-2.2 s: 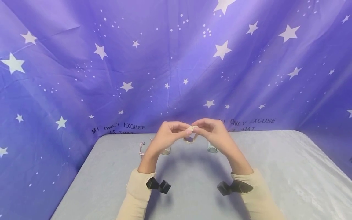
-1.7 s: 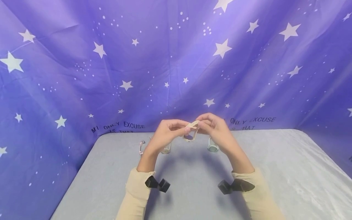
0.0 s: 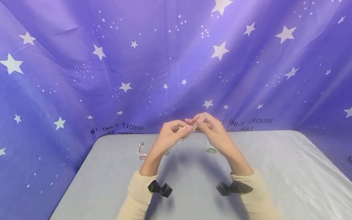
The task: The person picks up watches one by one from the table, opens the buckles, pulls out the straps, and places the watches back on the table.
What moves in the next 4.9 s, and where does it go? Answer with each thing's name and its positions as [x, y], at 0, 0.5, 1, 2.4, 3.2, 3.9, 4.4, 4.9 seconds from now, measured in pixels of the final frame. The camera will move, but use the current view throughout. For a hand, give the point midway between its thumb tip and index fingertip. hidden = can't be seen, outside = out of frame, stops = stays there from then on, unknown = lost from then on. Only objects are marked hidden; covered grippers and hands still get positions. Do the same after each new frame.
left hand: [193, 130] [192, 127] [192, 128] [187, 127] stops
right hand: [196, 122] [197, 120] [192, 128] [195, 130] [195, 128] [194, 124] stops

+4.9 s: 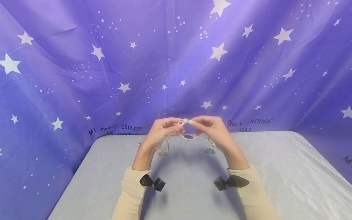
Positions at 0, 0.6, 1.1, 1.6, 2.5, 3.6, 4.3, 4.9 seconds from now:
cream wristwatch: [188, 136] [187, 134] [188, 134] [188, 134] [186, 134] [185, 133] [185, 134] [182, 143]
left hand: [185, 125] [182, 123] [181, 123] [179, 120] [178, 116] [178, 118] [176, 119] [177, 129]
right hand: [194, 124] [197, 123] [198, 122] [201, 117] [203, 111] [202, 111] [200, 114] [193, 125]

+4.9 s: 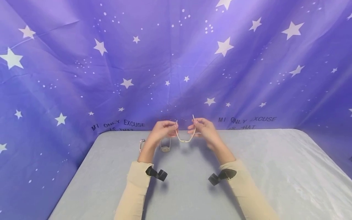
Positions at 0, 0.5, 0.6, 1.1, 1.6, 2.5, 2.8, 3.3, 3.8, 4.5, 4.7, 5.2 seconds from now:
cream wristwatch: [185, 141] [184, 145] stops
left hand: [180, 126] [181, 133] [181, 134] [181, 137] [182, 138] [181, 142] [181, 142] [181, 141] [181, 141] [180, 142] stops
right hand: [196, 122] [193, 127] [193, 128] [192, 132] [191, 133] [193, 135] [190, 137] [192, 138] [192, 137] [190, 139] stops

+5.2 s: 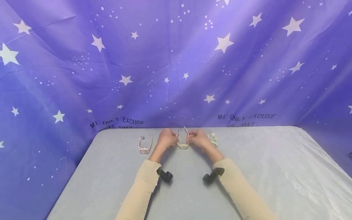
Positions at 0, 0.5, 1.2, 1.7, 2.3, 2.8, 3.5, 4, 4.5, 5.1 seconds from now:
left hand: [178, 142] [177, 141] [176, 140] [178, 136] [190, 122] [203, 130] [209, 140] stops
right hand: [190, 138] [190, 139] [190, 137] [192, 133] [210, 109] [216, 122] [218, 140] [216, 140] stops

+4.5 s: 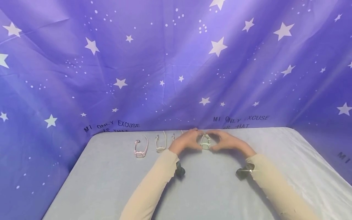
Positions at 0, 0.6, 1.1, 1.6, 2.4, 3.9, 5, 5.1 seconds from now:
mint green wristwatch: [206, 142] [206, 143] [206, 143] [206, 141] [199, 125] [197, 128] stops
left hand: [207, 142] [206, 142] [206, 143] [208, 141] [198, 125] [198, 127] [194, 128] [194, 128]
right hand: [211, 141] [211, 142] [211, 143] [211, 140] [205, 126] [202, 125] stops

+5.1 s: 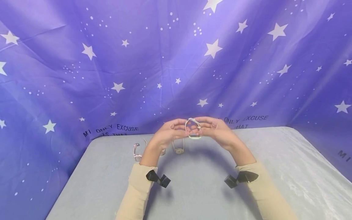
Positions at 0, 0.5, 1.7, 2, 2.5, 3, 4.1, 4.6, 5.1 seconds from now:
left hand: [192, 129] [191, 127] [194, 128] [194, 130] [194, 133] [192, 134] [192, 137] stops
right hand: [199, 127] [198, 128] [197, 128] [196, 130] [194, 133] [193, 135] stops

